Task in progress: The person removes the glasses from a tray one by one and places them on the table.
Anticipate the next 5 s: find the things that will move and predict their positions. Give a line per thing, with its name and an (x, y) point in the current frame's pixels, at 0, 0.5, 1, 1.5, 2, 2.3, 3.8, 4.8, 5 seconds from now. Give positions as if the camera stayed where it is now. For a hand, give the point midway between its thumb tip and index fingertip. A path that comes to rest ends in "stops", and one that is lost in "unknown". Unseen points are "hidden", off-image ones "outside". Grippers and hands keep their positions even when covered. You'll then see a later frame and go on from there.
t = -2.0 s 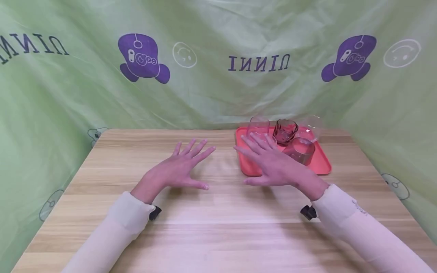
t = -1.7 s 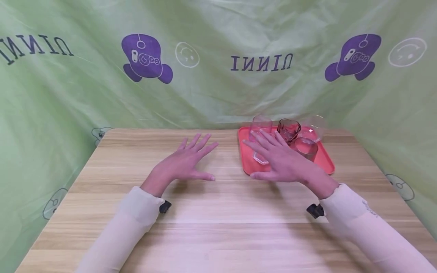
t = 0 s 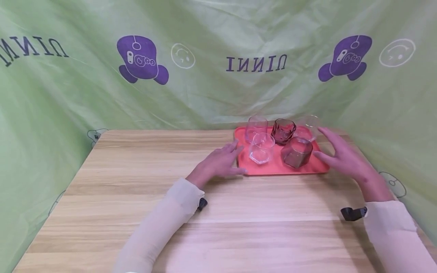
coral red plastic tray: (281, 152) (281, 152) (281, 152) (281, 152) (281, 152) (281, 152) (280, 152) (274, 154) (271, 154)
clear faceted glass: (262, 149) (262, 149) (262, 149) (262, 149) (262, 149) (262, 149) (262, 149) (253, 151) (250, 152)
pale pink tinted glass: (257, 129) (257, 129) (257, 129) (257, 129) (257, 129) (257, 129) (257, 129) (249, 131) (246, 132)
right hand: (317, 140) (320, 148) (319, 153) (318, 156) (317, 157) (316, 159) (316, 159) (310, 161) (307, 162)

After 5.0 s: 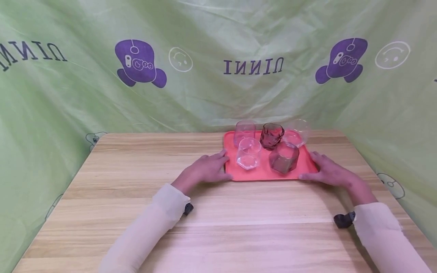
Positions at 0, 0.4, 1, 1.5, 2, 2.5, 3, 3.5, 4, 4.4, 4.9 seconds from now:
coral red plastic tray: (269, 156) (263, 158) (253, 159) (245, 161) (240, 162) stops
clear faceted glass: (249, 154) (242, 155) (232, 157) (223, 158) (217, 159) stops
pale pink tinted glass: (244, 134) (239, 136) (230, 137) (221, 139) (215, 140) stops
left hand: (232, 167) (225, 170) (215, 171) (206, 172) (200, 174) stops
right hand: (306, 164) (297, 167) (286, 171) (277, 168) (274, 169) (276, 166) (278, 169) (280, 167) (280, 168) (280, 170) (282, 162)

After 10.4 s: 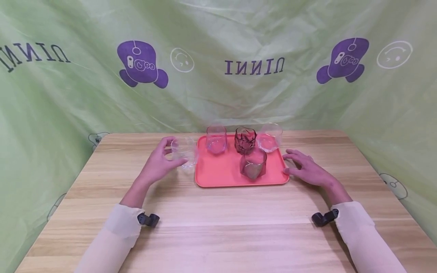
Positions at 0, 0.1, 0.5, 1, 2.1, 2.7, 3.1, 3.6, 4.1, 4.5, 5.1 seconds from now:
clear faceted glass: (185, 154) (183, 153) (175, 152) (162, 146) (140, 143) stops
left hand: (181, 151) (179, 150) (170, 148) (157, 142) (133, 140) (132, 140) (132, 140) (129, 135) (147, 128) (165, 131) (199, 135)

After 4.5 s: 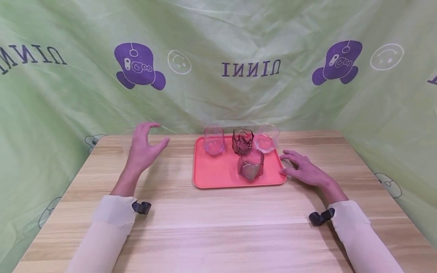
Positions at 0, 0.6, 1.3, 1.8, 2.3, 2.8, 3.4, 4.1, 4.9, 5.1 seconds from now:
pale pink tinted glass: (214, 141) (214, 141) (214, 141) (214, 141) (214, 141) (214, 141) (213, 140) (194, 135) (170, 138) (167, 139)
left hand: (163, 133) (197, 136) (211, 136) (213, 136) (214, 137) (215, 137) (212, 134) (193, 132) (168, 133) (164, 135)

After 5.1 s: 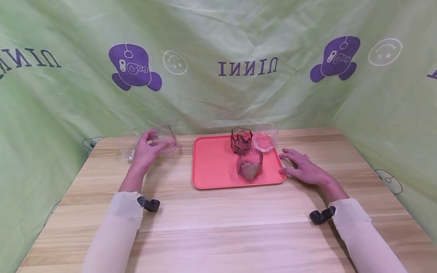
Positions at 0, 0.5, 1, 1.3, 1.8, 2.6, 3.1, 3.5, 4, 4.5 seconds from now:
left hand: (162, 136) (159, 138) (160, 141) (162, 142) (161, 142) (160, 142) (158, 138) (161, 134) (186, 138) (215, 149)

